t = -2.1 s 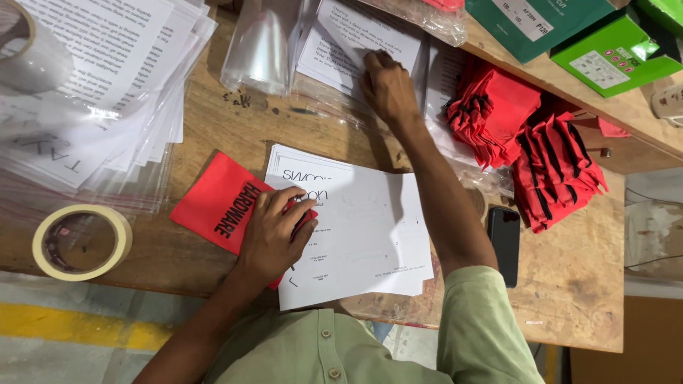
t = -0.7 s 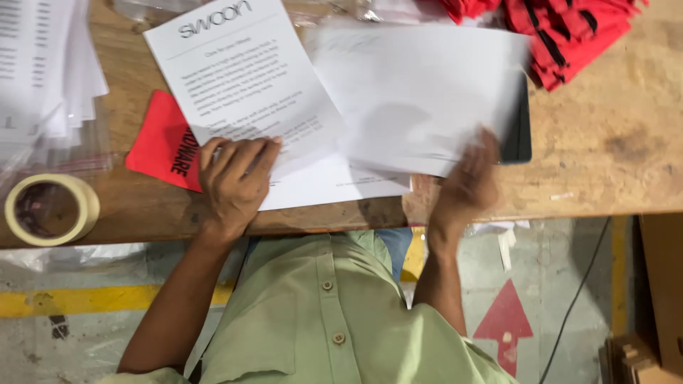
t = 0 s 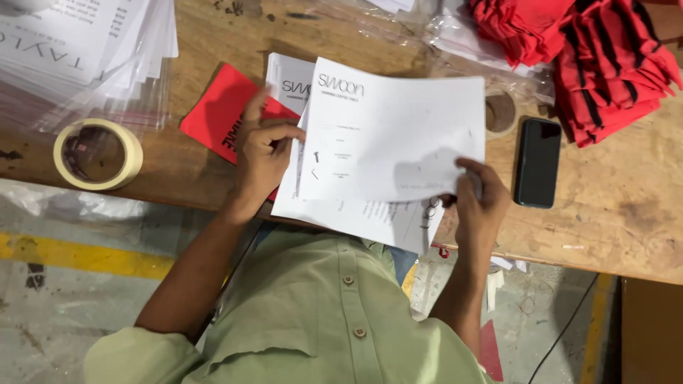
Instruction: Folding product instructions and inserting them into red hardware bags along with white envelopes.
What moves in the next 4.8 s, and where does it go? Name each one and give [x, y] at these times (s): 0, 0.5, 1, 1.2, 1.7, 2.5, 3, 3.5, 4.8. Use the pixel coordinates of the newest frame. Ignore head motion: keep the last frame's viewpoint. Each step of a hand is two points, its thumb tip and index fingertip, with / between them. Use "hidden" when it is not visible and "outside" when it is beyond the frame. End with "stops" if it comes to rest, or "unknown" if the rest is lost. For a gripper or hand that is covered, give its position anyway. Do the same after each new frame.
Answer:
Swoon assembly instruction sheet: [393, 139] [372, 164] [372, 161] [372, 160] [363, 162] [358, 147] [356, 146] [358, 145] [386, 164]
left hand: [288, 137]/[301, 133] [306, 132]/[301, 123] [307, 132]/[292, 102] [306, 131]/[296, 105] [293, 131]/[288, 108] [285, 123]/[286, 94] [292, 120]/[287, 94] [302, 123]/[274, 76] [326, 107]/[323, 100]
right hand: [459, 179]/[453, 161] [435, 223]/[432, 209] [434, 224]/[434, 208] [433, 220]/[434, 204] [423, 208]/[452, 189] [417, 187]/[455, 148] [404, 221]/[429, 173] [403, 222]/[444, 169] [421, 179]/[437, 165]

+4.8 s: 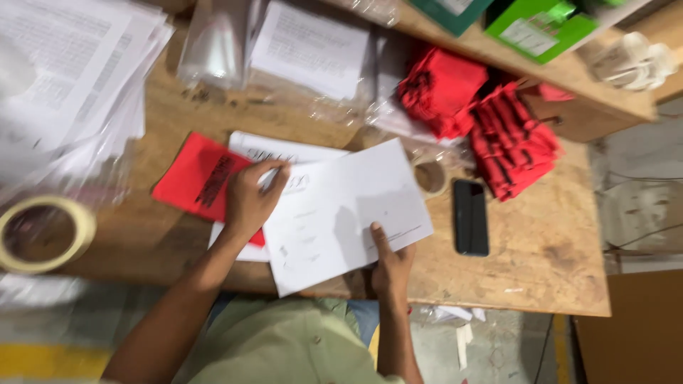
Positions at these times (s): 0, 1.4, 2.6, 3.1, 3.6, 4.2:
Swoon assembly instruction sheet: [344, 215] [370, 194] [316, 199] stops
left hand: [287, 171]/[284, 165] [281, 174]/[276, 156] [275, 171]/[272, 152] [274, 171]/[270, 149] [274, 174]/[268, 153] [272, 173]/[265, 152]
right hand: [377, 227]/[389, 214] [408, 215]/[401, 203] [347, 243]/[314, 220] [339, 243]/[307, 223] [336, 243]/[305, 221] [333, 249]/[302, 222]

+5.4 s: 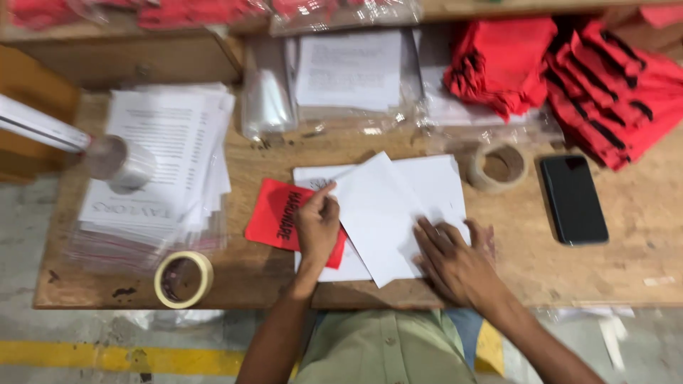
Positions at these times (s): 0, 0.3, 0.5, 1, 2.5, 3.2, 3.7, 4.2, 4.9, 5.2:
Swoon assembly instruction sheet: [384, 219] [384, 212] [383, 212] [375, 209] [377, 181] [367, 186] stops
left hand: [332, 198]/[332, 184] [334, 191]/[332, 177] [337, 187]/[336, 172] [330, 182]/[328, 168] [375, 242]/[379, 234] [376, 237]/[367, 233] [374, 233]/[376, 231] [372, 233]/[374, 231] [381, 235]/[379, 217] [379, 238]/[403, 203]
right hand: [422, 261]/[420, 228] [402, 224]/[409, 193] [376, 180]/[387, 153] [401, 216]/[404, 184] [421, 196]/[419, 173] [398, 220]/[377, 205] [402, 223]/[377, 210] [401, 222]/[376, 211] [427, 217]/[415, 197] [418, 234]/[407, 212]

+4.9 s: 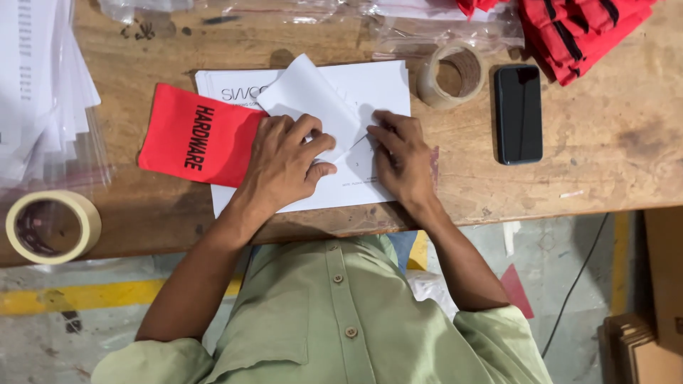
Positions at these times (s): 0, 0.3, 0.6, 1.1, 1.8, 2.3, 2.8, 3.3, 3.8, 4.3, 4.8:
Swoon assembly instruction sheet: [312, 107] [312, 111] [317, 111] [318, 111] [320, 119] [313, 107] [327, 106] [335, 128] [339, 76] [363, 87] [340, 110]
left hand: [333, 170]/[331, 147] [330, 173]/[361, 130] [335, 175]/[357, 127] [332, 186]/[353, 127] [296, 149]/[301, 51] [298, 133]/[290, 46] [301, 136]/[298, 29] [324, 119]/[343, 67] [310, 98]/[307, 92] [285, 150]/[262, 125] [283, 134]/[273, 122]
right hand: [387, 147]/[375, 122] [375, 167]/[364, 142] [393, 146]/[382, 123] [384, 156]/[371, 119] [378, 149]/[373, 112] [319, 88]/[317, 67] [374, 129]/[376, 117] [348, 118]/[368, 110] [334, 125]/[347, 85] [378, 115]/[373, 110] [355, 137]/[367, 103]

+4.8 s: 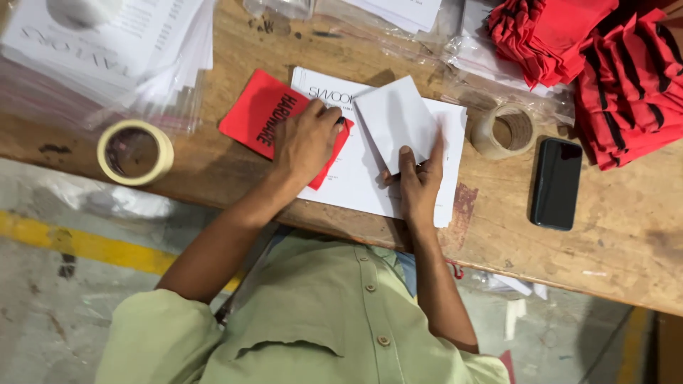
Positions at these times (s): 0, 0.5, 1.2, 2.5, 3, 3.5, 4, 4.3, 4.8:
red hardware bag: [275, 119] [305, 115] [347, 101] [335, 102] [354, 99] [363, 114] [360, 111] [359, 107] [380, 112]
Swoon assembly instruction sheet: [398, 123] [347, 98] [403, 98] [381, 179] [371, 182] [382, 180] [375, 180] [383, 179] [391, 166]
left hand: [342, 129]/[337, 117] [351, 139]/[349, 130] [364, 149]/[358, 128] [368, 138]/[362, 135] [379, 140]/[379, 132] [369, 161]/[376, 146] [360, 156]/[373, 141] [375, 160]/[386, 142] [375, 154]/[387, 135]
right hand: [405, 149]/[423, 124] [363, 136]/[350, 141] [399, 121]/[396, 123] [391, 196]/[421, 162] [381, 196]/[397, 160] [390, 185]/[421, 161] [382, 184]/[418, 162] [391, 175]/[391, 178] [389, 178]/[396, 175]

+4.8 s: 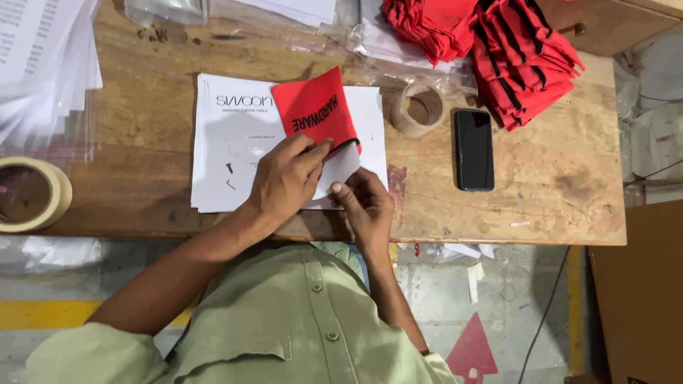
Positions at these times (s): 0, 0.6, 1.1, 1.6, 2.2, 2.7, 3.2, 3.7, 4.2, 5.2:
red hardware bag: [316, 117] [311, 134] [319, 138] [601, 54] hidden hidden hidden hidden hidden hidden
Swoon assembly instruction sheet: [261, 139] [261, 139] [261, 139] [261, 139] [261, 139] [303, 141] [296, 138] [276, 144] [247, 127] [279, 136]
Swoon wood care sheet: [290, 9] [290, 9] [290, 9] [290, 9] [290, 9] [290, 9] [290, 9] [290, 9] outside [324, 2]
left hand: [321, 159]/[329, 138] [330, 168]/[335, 150] [320, 179]/[328, 146] [328, 184]/[320, 130] [335, 214]/[332, 159] [330, 226]/[335, 170] [322, 173]/[323, 164] [315, 165]/[311, 170] [313, 168]/[308, 174] [311, 165]/[306, 172]
right hand: [340, 180]/[346, 175] [334, 171]/[339, 164] [349, 173]/[372, 139] [588, 73]/[598, 65] [400, 142]/[410, 135] [363, 177]/[390, 154] [318, 211]/[320, 186] [331, 161]/[343, 128] [322, 46]/[317, 1] [387, 37]/[373, 18]

